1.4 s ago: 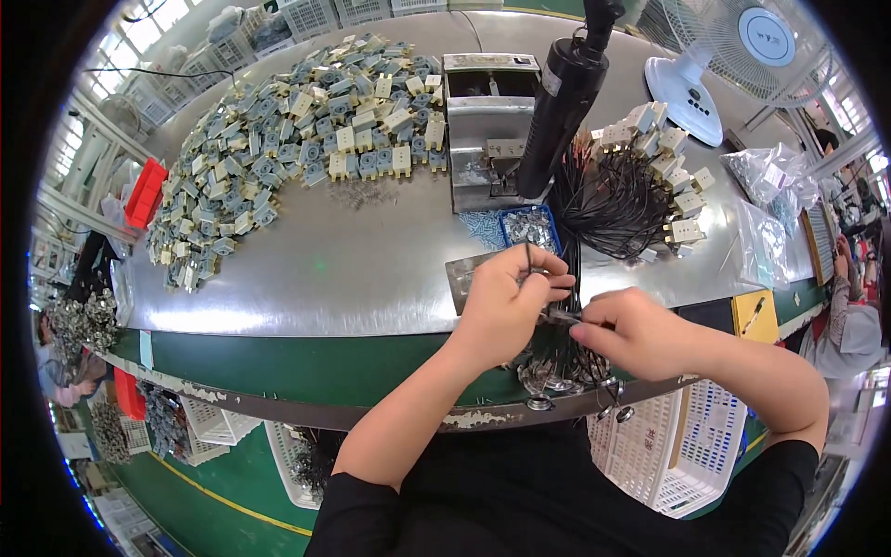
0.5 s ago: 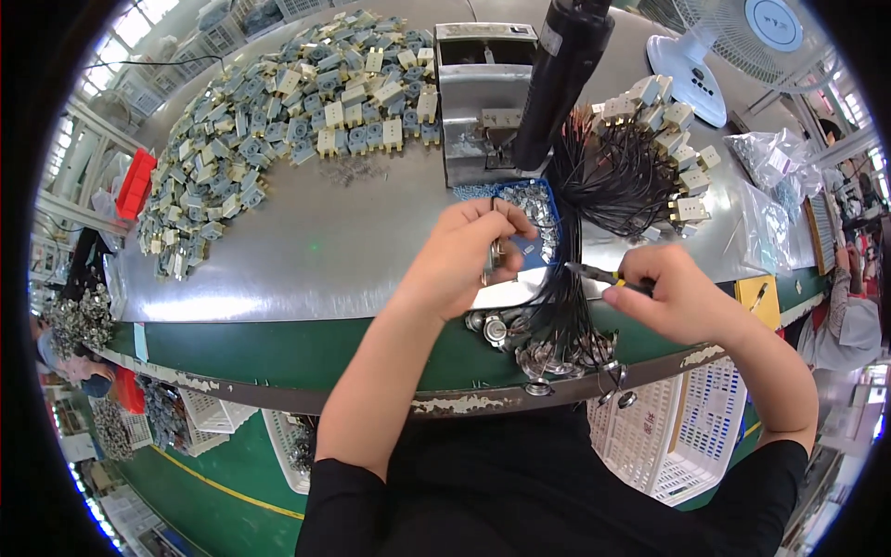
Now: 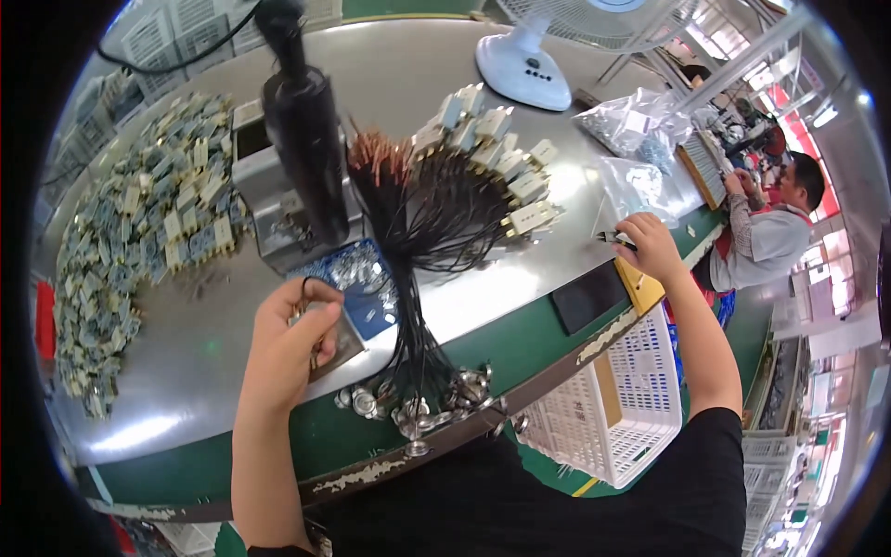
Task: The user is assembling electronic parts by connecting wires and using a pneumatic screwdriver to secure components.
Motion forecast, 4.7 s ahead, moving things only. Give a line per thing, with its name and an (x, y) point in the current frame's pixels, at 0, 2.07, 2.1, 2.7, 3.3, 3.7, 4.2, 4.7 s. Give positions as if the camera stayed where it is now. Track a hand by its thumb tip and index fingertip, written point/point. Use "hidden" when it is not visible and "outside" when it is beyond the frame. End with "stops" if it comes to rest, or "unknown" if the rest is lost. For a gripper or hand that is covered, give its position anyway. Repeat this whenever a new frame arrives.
small pliers with black and yellow handles: (617, 238) (583, 209) (583, 209) (583, 209) (583, 209) (583, 209) (583, 209) hidden
thermostat switch assembly with metal cap and black wire: (305, 323) (285, 313) (285, 317) (291, 348) (298, 353) (310, 357) (328, 342) (329, 340)
left hand: (337, 309)/(338, 304) (296, 323)/(275, 304) (295, 327)/(274, 307) (308, 354)/(287, 327) (312, 360)/(290, 335) (328, 365)/(304, 347) (346, 355)/(326, 337) (344, 354)/(331, 327)
right hand: (615, 249)/(619, 230) (389, 349)/(393, 340) (390, 349)/(394, 339) (387, 366)/(391, 361) (353, 380)/(336, 363) (373, 310)/(346, 301) (391, 312)/(366, 298) (363, 129)/(292, 118)

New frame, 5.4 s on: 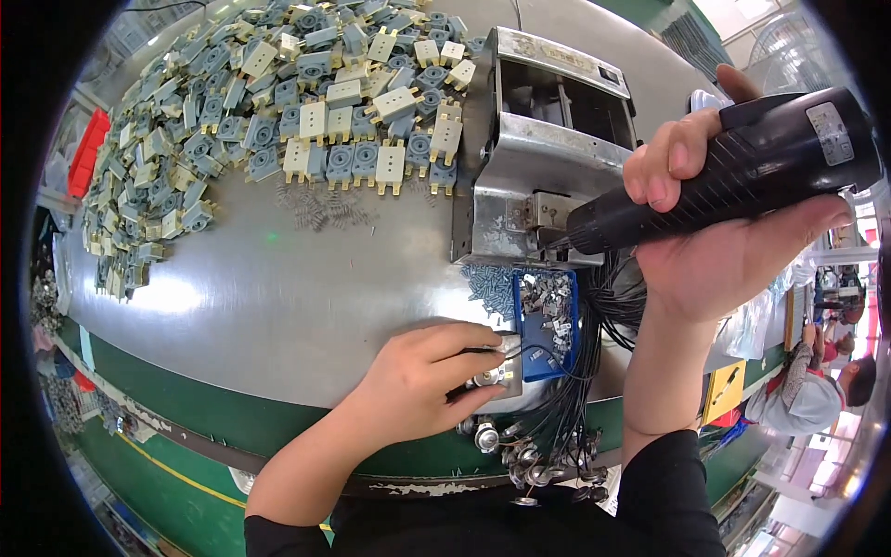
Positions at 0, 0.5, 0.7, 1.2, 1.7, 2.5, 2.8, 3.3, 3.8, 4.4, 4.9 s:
thermostat switch assembly with metal cap and black wire: (489, 372) (488, 371) (488, 370) (488, 371) (488, 372) (483, 374) (485, 374) (482, 376) (480, 375) (477, 377) (489, 413)
black hanging power screwdriver: (731, 170) (719, 161) (717, 160) (734, 172) (734, 182) (739, 283) (716, 313) (721, 344) (715, 360) (718, 351) (658, 183)
right hand: (867, 279)/(706, 55) (844, 233)/(671, 65) (843, 223)/(672, 67) (852, 251)/(701, 63) (846, 267)/(701, 81) (869, 301)/(655, 121) (769, 508)/(644, 174) outside/(610, 261) outside/(580, 361) outside/(517, 431) (660, 412)/(638, 177)

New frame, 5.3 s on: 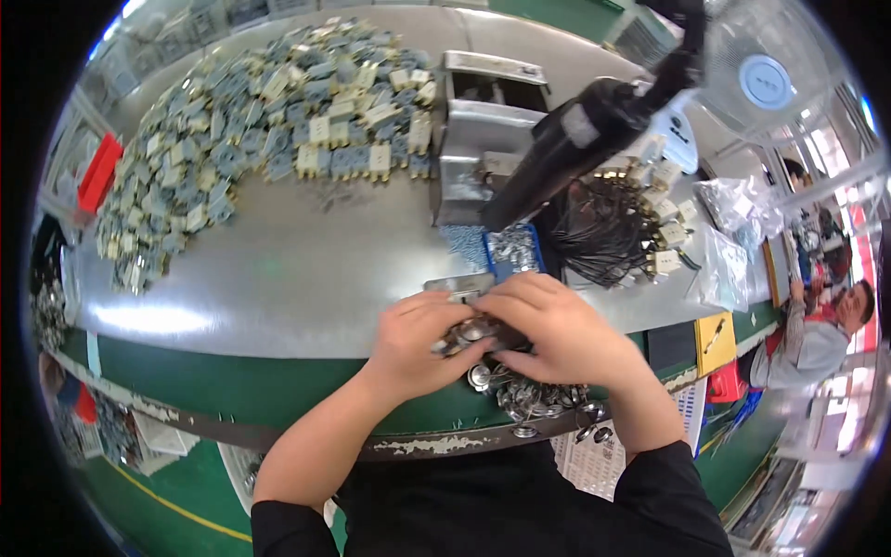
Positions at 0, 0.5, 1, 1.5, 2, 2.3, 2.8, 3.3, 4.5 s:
thermostat switch assembly with metal cap and black wire: (469, 333) (694, 202) (682, 210) (663, 166) (658, 157) (655, 153) (655, 153) (655, 153) hidden
round metal cap with black sensor wire: hidden hidden hidden hidden hidden hidden hidden (523, 382) (432, 321)
left hand: (477, 340)/(470, 314) (508, 399)/(513, 365) (515, 399)/(525, 379) (509, 388)/(524, 365) (513, 387)/(525, 370) (512, 384)/(520, 369) (512, 383)/(519, 367) (530, 384)/(535, 365) (454, 338)/(436, 309)
right hand: (505, 354)/(484, 308) (668, 198)/(701, 182) (650, 220)/(669, 207) (642, 186)/(649, 192) (612, 120)/(630, 123) (665, 184)/(677, 186) (656, 234)/(675, 201) (572, 334)/(568, 325) (489, 328)/(479, 311)

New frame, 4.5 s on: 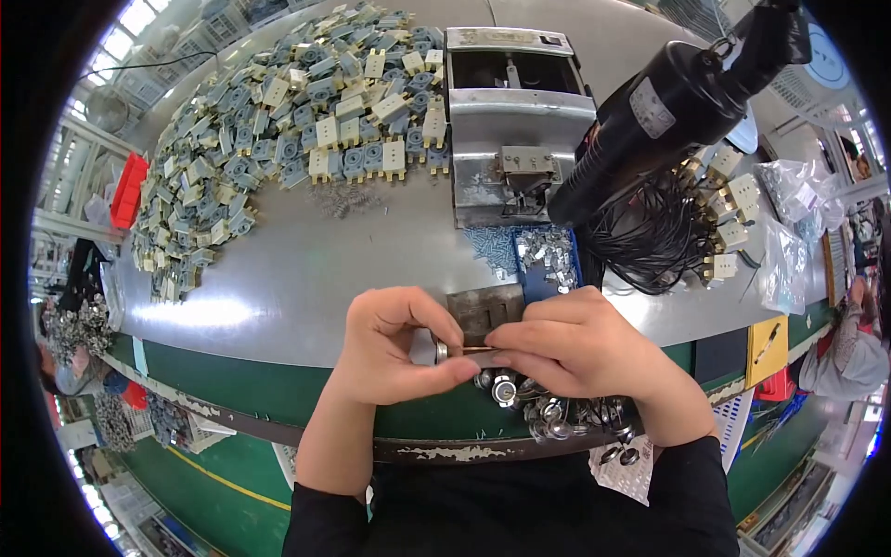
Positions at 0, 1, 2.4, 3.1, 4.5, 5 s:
round metal cap with black sensor wire: (443, 350) (498, 348) (494, 325) (497, 316) (502, 253) (473, 276)
grey and cream switch block: hidden hidden hidden hidden (371, 323) (460, 358)
left hand: (467, 367)/(448, 335) (491, 364)/(526, 326) (487, 318)/(507, 309) (497, 327)/(502, 304) (347, 326)/(370, 291) (471, 389)/(472, 316)
right hand: (507, 356)/(494, 341) (536, 356)/(534, 343) (534, 340)/(499, 307) (546, 345)/(509, 280) (565, 281)/(561, 277) (556, 285)/(553, 277)

